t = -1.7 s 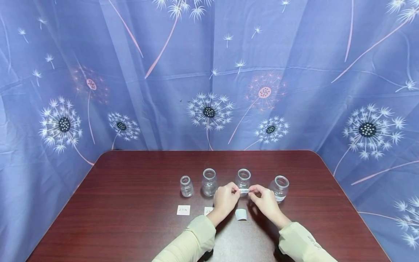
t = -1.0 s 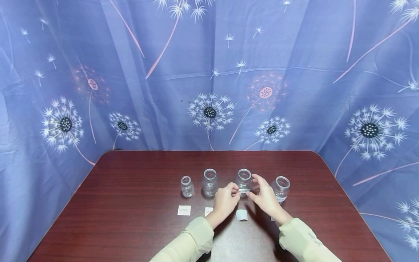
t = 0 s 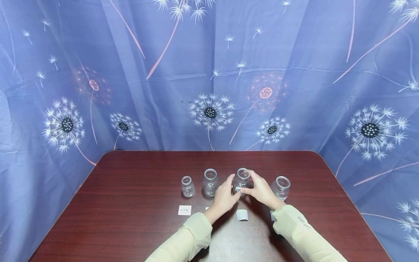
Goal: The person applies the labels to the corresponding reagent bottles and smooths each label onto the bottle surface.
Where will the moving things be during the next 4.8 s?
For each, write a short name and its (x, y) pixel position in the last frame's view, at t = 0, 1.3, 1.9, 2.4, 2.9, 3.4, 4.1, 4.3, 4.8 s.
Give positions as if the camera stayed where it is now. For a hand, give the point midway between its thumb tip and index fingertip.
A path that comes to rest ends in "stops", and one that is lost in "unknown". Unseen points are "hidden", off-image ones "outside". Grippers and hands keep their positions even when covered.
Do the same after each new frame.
left hand: (239, 183) (239, 185) (239, 184) (240, 184) (241, 184) (236, 179) (211, 200) (209, 206) (209, 212)
right hand: (244, 180) (248, 182) (247, 183) (245, 184) (246, 184) (252, 172) (224, 190) (216, 203) (214, 211)

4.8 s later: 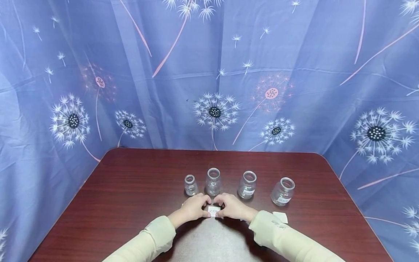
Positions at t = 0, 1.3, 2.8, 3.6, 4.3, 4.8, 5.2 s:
white handwritten label: (213, 211) (214, 211) (215, 199) (214, 203) (218, 207) stops
left hand: (212, 211) (211, 213) (215, 202) (216, 202) (221, 205) stops
right hand: (217, 210) (218, 212) (222, 202) stops

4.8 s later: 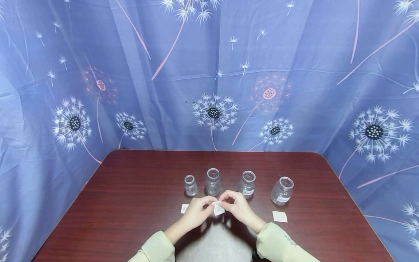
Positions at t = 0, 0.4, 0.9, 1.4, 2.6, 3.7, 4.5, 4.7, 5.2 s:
white handwritten label: (218, 208) (219, 208) (220, 209) (219, 208) (222, 199) (224, 202) (222, 208) (220, 207) (217, 199)
pale label backing paper: hidden hidden hidden hidden (214, 198) (213, 210) stops
left hand: (218, 205) (218, 204) (219, 206) (217, 205) (213, 201) (210, 210) (219, 204) (218, 205) (213, 200)
right hand: (222, 204) (223, 202) (223, 204) (223, 203) (228, 195) (228, 197) (224, 200) stops

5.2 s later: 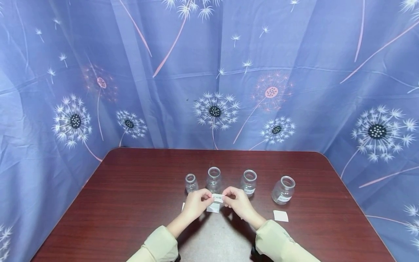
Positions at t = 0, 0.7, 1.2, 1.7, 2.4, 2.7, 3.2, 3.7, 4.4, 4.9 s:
white handwritten label: (218, 198) (214, 191) (215, 190) (215, 189) (213, 189) (213, 190) (212, 188) (211, 188) (214, 193) (215, 194)
left hand: (214, 199) (212, 193) (211, 191) (212, 191) (212, 191) (212, 191) (211, 190) (210, 184) stops
right hand: (224, 198) (220, 192) (221, 191) (224, 187) (215, 178) (215, 178) (219, 180) (217, 179) (217, 183) (219, 183)

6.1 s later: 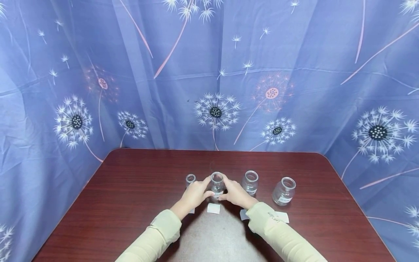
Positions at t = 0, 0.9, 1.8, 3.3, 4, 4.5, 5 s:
white handwritten label: (192, 211) (192, 211) (192, 211) (189, 208) (188, 209) (188, 204) (188, 199)
left hand: (216, 184) (213, 180) (192, 199) (187, 209) (188, 208) (186, 202) (187, 197)
right hand: (219, 185) (222, 180) (199, 195) (194, 209) (194, 209) (195, 203) (196, 203)

